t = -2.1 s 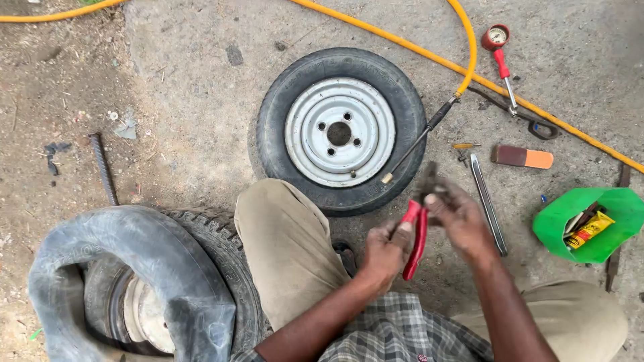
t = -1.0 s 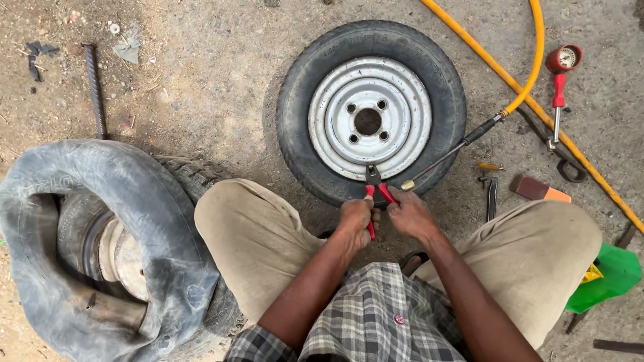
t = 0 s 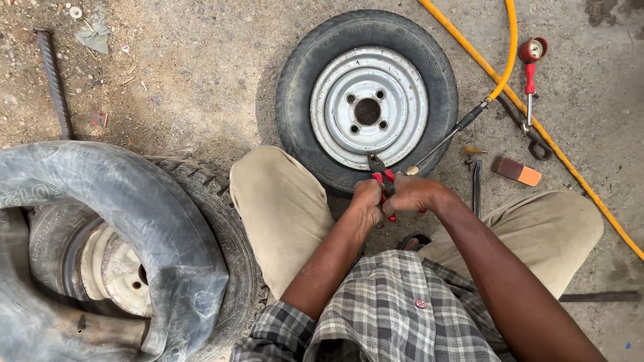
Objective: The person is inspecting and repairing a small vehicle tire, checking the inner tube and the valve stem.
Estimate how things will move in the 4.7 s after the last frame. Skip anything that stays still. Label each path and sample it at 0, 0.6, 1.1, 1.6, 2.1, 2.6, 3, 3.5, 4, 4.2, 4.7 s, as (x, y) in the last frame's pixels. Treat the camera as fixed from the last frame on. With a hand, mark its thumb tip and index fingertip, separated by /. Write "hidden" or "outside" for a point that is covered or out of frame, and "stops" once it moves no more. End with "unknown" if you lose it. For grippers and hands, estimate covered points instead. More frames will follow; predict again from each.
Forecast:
red-handled pliers: (382, 178) (390, 177) (396, 177) (408, 190) (390, 241) (401, 232) stops
small yellow-handled valve tool: (474, 151) (474, 151) (474, 151) (474, 151) (474, 151) (474, 151) (478, 142) (416, 114) (365, 129) (363, 128) (358, 127)
left hand: (383, 187)/(390, 186) (390, 182)/(393, 177) (397, 174)/(402, 177) (414, 189)/(417, 195) (366, 167)/(358, 167) (362, 160)/(354, 160) (370, 158)/(356, 161) (370, 162)/(359, 165) (364, 163)/(359, 163) stops
right hand: (391, 217)/(400, 188) (391, 214)/(410, 171) (401, 207)/(412, 168) (406, 226)/(425, 185) (412, 262)/(407, 234) (420, 213)/(415, 209) (466, 153)/(467, 143) (412, 135)/(411, 123) (368, 149)/(369, 136) (367, 148)/(368, 135) (357, 152)/(359, 137)

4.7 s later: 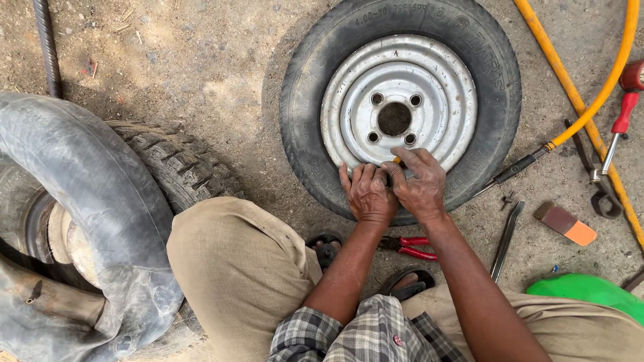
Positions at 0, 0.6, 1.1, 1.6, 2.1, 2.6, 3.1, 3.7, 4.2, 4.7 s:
small yellow-handled valve tool: (396, 161) hidden hidden hidden hidden hidden (414, 187) hidden hidden (426, 180)
left hand: (390, 174)/(386, 172) (399, 178)/(392, 175) (393, 180)/(388, 177) (391, 180)/(387, 180) (387, 182)/(384, 178) (384, 172)/(381, 177) (398, 184)/(388, 185) (391, 189)/(378, 184) (391, 191)/(376, 187) (382, 186)/(370, 184)
right hand: (387, 166)/(395, 150) (398, 165)/(394, 146) (387, 172)/(389, 162) (392, 171)/(389, 154) (391, 169)/(388, 154) (383, 165)/(384, 151) (390, 179)/(394, 164) (392, 174)/(394, 155) (389, 179)/(393, 158) (390, 174)/(396, 149)

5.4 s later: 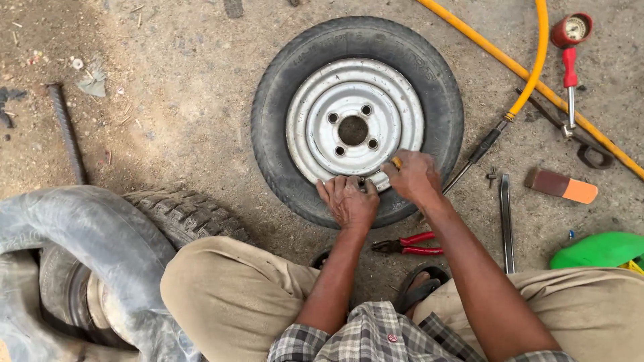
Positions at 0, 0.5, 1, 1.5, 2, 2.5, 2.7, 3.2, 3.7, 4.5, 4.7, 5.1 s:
small tire on silver rim: (354, 127) (354, 127) (354, 127) (345, 136) (364, 103) (250, 72) (275, 60) (335, 55) (352, 115) (361, 130) stops
small yellow-handled valve tool: (395, 163) (396, 168) (475, 163) (476, 157) (477, 147) (450, 148) (440, 149) (418, 149) hidden hidden hidden hidden
left hand: (368, 183)/(356, 183) (375, 182)/(369, 184) (359, 183)/(357, 189) (358, 185)/(352, 187) (310, 103)/(305, 106) (240, 69)/(241, 77) (236, 63)/(239, 71) (276, 80)/(279, 91) (339, 167)/(331, 167) (339, 171)/(331, 173) (338, 174)/(332, 175) (340, 170)/(338, 174)
right hand: (386, 165)/(393, 161) (395, 178)/(403, 175) (450, 164)/(459, 171) (441, 190)/(426, 188) (454, 141)/(450, 106) (291, 134)/(309, 70) (274, 226)/(292, 184) (417, 137)/(415, 107) (378, 190)/(383, 184) (378, 196)/(381, 200) (450, 199)/(450, 199) (564, 218)/(572, 215)

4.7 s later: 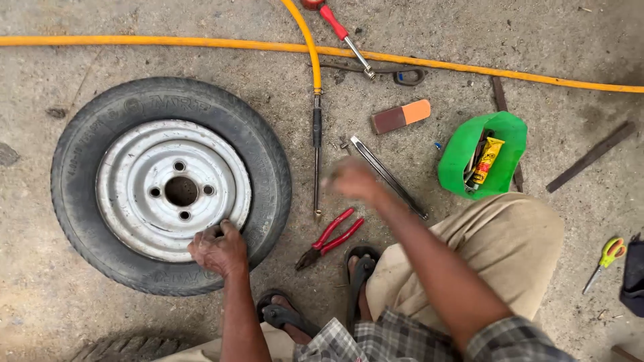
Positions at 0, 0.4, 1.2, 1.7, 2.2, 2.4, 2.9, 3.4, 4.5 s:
small yellow-handled valve tool: hidden hidden hidden (305, 166) (273, 199) (260, 206) hidden hidden hidden
left hand: (222, 224)/(219, 227) (222, 219)/(223, 223) (231, 213)/(224, 215) (251, 217)/(233, 214) (267, 221)/(247, 213) (260, 230)/(231, 213) (263, 216)/(241, 208) (283, 236)/(256, 213) (273, 238)/(249, 219)
right hand: (333, 183)/(336, 181) (440, 135)/(446, 127) (418, 135)/(424, 130) (298, 175)/(294, 171) (272, 199)/(273, 194) (264, 205)/(271, 200) (267, 192)/(279, 186) (281, 201)/(292, 197) (267, 209)/(264, 206)

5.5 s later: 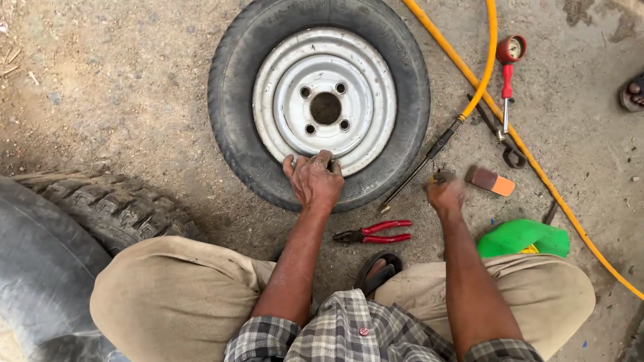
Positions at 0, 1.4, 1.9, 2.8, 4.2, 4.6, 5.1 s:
small yellow-handled valve tool: (434, 180) (421, 200) stops
small metal T-shaped valve key: hidden (339, 152) (322, 155) (327, 155) (328, 155) (330, 152) (332, 156)
left hand: (339, 167)/(331, 158) (295, 141)/(300, 138) (322, 171)/(314, 147) (327, 172)/(316, 145) (328, 172)/(318, 141) (329, 171)/(318, 136) (327, 169)/(314, 135)
right hand: (428, 181)/(435, 176) (343, 150)/(340, 141) (334, 151)/(331, 145) (339, 144)/(334, 144) (340, 156)/(354, 149) (346, 139)/(345, 144) (342, 155)/(340, 146)

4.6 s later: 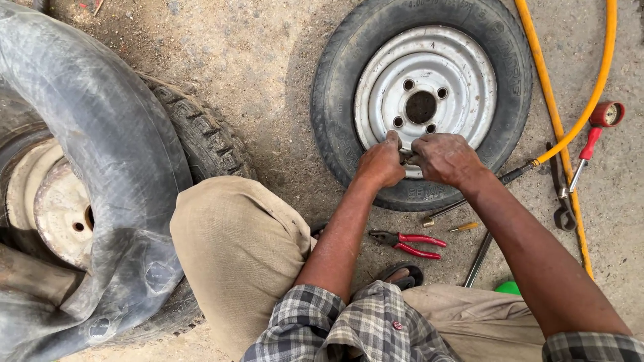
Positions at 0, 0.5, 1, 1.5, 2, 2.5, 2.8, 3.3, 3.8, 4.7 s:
small metal T-shaped valve key: (406, 154) (407, 159) (408, 159) (408, 171) (408, 176) (402, 169) (405, 172) (408, 173) (403, 173) (416, 166)
left hand: (393, 173)/(392, 137) (392, 170)/(388, 135) (398, 173)/(399, 152) (392, 160)/(397, 146) (396, 156)/(397, 140) (398, 182)/(392, 145) (394, 176)/(392, 145) (384, 157)/(386, 153) (391, 173)/(395, 145) (401, 170)/(399, 146)
right hand: (419, 149)/(414, 153) (409, 163)/(408, 154) (417, 164)/(416, 157) (409, 175)/(416, 172) (416, 185)/(421, 180) (407, 175)/(413, 169) (411, 174)/(419, 173) (409, 177)/(420, 175) (409, 174)/(417, 172) (426, 171)/(435, 151)

